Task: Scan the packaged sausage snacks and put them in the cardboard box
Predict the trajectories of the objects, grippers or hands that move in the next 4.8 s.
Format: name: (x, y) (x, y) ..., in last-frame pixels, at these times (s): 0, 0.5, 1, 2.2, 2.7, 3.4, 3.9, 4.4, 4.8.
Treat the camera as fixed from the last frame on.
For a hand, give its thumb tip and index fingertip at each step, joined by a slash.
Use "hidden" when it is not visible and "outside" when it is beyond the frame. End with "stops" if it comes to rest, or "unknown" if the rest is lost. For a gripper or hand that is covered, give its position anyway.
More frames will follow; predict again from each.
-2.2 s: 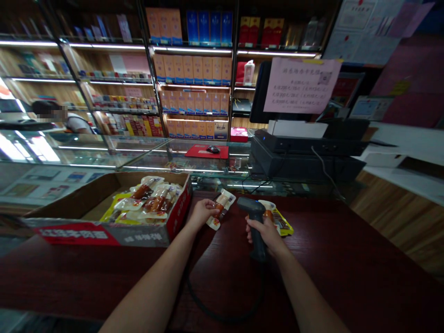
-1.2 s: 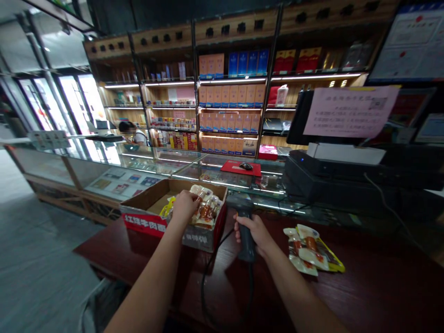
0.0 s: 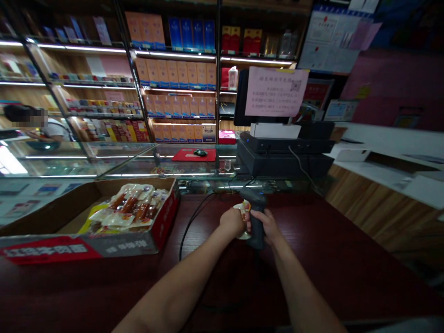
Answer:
black handheld barcode scanner: (257, 218) (255, 219) (248, 224) (220, 224) (182, 226) (223, 222) (251, 220) (243, 226) (243, 228)
sausage snack in white wrapper: (245, 209) (230, 209) (210, 203) (183, 191) (138, 200) (131, 202) stops
sausage snack in white wrapper: (239, 224) (239, 224) (239, 224) (239, 224) (239, 224) (240, 220) (240, 217) (209, 214) (207, 212)
left hand: (246, 221)/(243, 223) (227, 206)/(220, 208) (200, 202)/(195, 205) (169, 191)/(166, 195) (128, 210)/(123, 207) (178, 201)/(178, 201) (241, 220)/(233, 213) (209, 219)/(202, 213) (208, 218)/(201, 211)
right hand: (250, 211)/(248, 212) (248, 213)/(247, 212) (240, 217)/(241, 218) (211, 214)/(211, 214) (171, 220)/(172, 219) (213, 215)/(212, 214) (244, 214)/(242, 215) (236, 219)/(235, 218) (234, 221)/(235, 220)

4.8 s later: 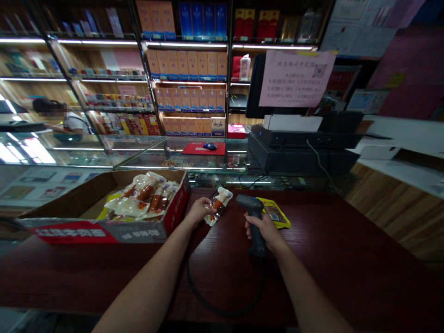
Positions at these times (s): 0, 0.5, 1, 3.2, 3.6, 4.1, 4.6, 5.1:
black handheld barcode scanner: (255, 224) (254, 224) (251, 224) (271, 216) (268, 218) (261, 227) (253, 234) (253, 233)
sausage snack in white wrapper: (217, 205) (217, 205) (216, 201) (158, 201) stops
yellow snack packet: (274, 213) (274, 213) (274, 213) hidden (221, 207) (221, 206) (220, 196) (219, 196)
right hand: (246, 216)/(246, 215) (245, 216)/(248, 222) (242, 216)/(242, 215) (263, 207)/(261, 209) (260, 210)/(259, 212) (251, 220)/(250, 220) (244, 228)/(241, 227) (245, 227)/(243, 226)

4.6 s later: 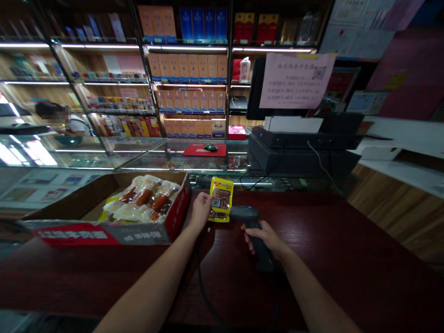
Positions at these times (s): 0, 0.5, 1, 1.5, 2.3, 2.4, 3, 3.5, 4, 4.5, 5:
black handheld barcode scanner: (255, 236) (255, 235) (250, 231) (203, 219) (211, 220) (220, 220) (252, 225) (250, 229) (249, 230) (248, 231) (220, 221)
yellow snack packet: (221, 197) (221, 197) (218, 193) (149, 186) (148, 196) (153, 191) (148, 198) stops
yellow snack packet: (219, 216) (219, 216) (219, 216) (219, 216) (219, 216) (219, 216) (220, 209) (217, 196) (216, 193) (216, 194) (172, 176)
left hand: (212, 196)/(210, 201) (212, 198)/(211, 202) (209, 192)/(208, 197) (139, 183)/(139, 187) (140, 181)/(138, 179) (156, 182)/(155, 178) (216, 215)/(208, 212) (214, 201)/(208, 203) (214, 201)/(214, 195) (214, 202)/(215, 195) (164, 183)/(169, 176)
right hand: (246, 230)/(243, 229) (247, 229)/(245, 228) (241, 224)/(238, 224) (191, 211)/(192, 210) (202, 212)/(202, 211) (210, 211)/(209, 211) (244, 218)/(242, 217) (241, 223)/(239, 222) (240, 225)/(239, 224) (239, 224)/(238, 223) (208, 209)/(207, 208)

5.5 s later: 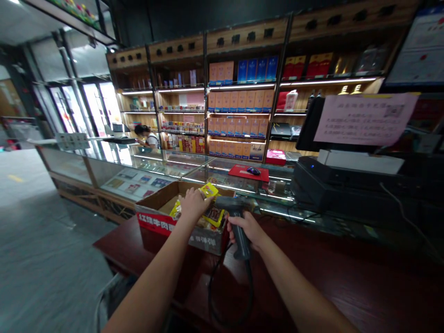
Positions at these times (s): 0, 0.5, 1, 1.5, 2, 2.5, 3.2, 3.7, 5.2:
black handheld barcode scanner: (238, 229) (246, 230) (278, 256) (306, 274) (305, 273) (304, 274) (308, 276) (303, 278) (369, 303)
yellow snack packet: (214, 216) (214, 216) (214, 216) (214, 216) (214, 216) (223, 210) (263, 222) (262, 221) (339, 261)
yellow snack packet: (205, 194) (192, 204) stops
left hand: (209, 196)/(202, 194) (212, 201)/(207, 195) (240, 218)/(242, 208) (259, 258)/(260, 251) (219, 207)/(209, 212) (219, 205)/(211, 212) (252, 219)/(252, 223) (252, 220)/(251, 223) (290, 226)/(288, 222)
right hand: (229, 218)/(227, 219) (237, 221)/(235, 222) (270, 243)/(267, 245) (296, 258)/(293, 261) (297, 259)/(293, 261) (296, 260)/(291, 260) (301, 265)/(293, 261) (294, 266)/(290, 267) (350, 280)/(345, 281)

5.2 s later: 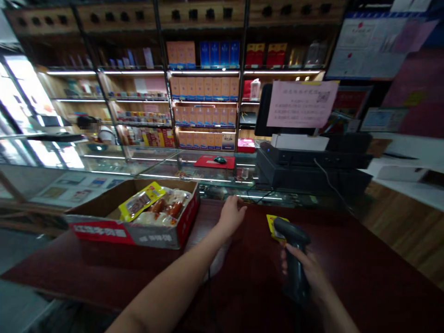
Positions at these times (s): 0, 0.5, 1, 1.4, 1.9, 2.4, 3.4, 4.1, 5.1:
black handheld barcode scanner: (294, 257) (246, 240) (250, 240) (246, 246) (242, 247) (245, 248) (309, 246) (247, 243) (238, 240)
sausage snack in white wrapper: (158, 205) (158, 205) (158, 205) (158, 205) (158, 205) (158, 205) (158, 205) (158, 205) (206, 211)
yellow snack packet: (142, 201) (144, 200) (186, 205) (216, 208) (215, 208) (218, 209) (280, 223) stops
left hand: (243, 207)/(241, 204) (147, 201)/(143, 193) unknown
right hand: (282, 242)/(281, 244) (238, 230)/(238, 231) (242, 232)/(241, 232) (238, 239)/(236, 238) (234, 240)/(235, 241) (236, 239)/(236, 240) (299, 234)/(299, 242) (240, 232)/(239, 234) (230, 232)/(230, 231)

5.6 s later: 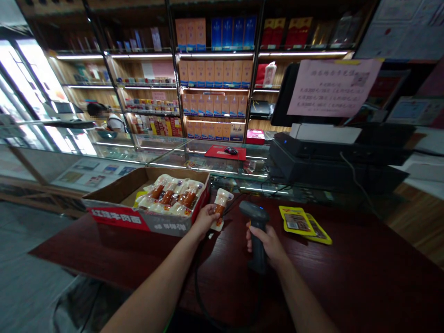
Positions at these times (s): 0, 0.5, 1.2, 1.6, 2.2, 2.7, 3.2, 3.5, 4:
black handheld barcode scanner: (257, 234) (261, 234) (339, 247) (331, 245) (263, 230) (254, 230) (258, 230) stops
sausage snack in white wrapper: (220, 209) (223, 211) (284, 216) (284, 213) (276, 213) stops
sausage snack in white wrapper: (189, 200) (189, 200) (189, 200) (189, 200) (191, 194) (188, 196) (217, 192) (221, 210) (223, 211)
left hand: (224, 214)/(220, 209) (227, 216)/(223, 210) (290, 216)/(282, 214) (287, 219)/(281, 218) (199, 189)/(192, 185) (193, 197)/(186, 193) (220, 194)/(216, 183) (222, 214)/(222, 206) (225, 214)/(223, 207)
right hand: (250, 226)/(249, 226) (253, 223)/(252, 224) (328, 233)/(325, 236) (320, 232)/(318, 236) (254, 219)/(254, 221) (245, 221)/(244, 222) (250, 221)/(249, 221) stops

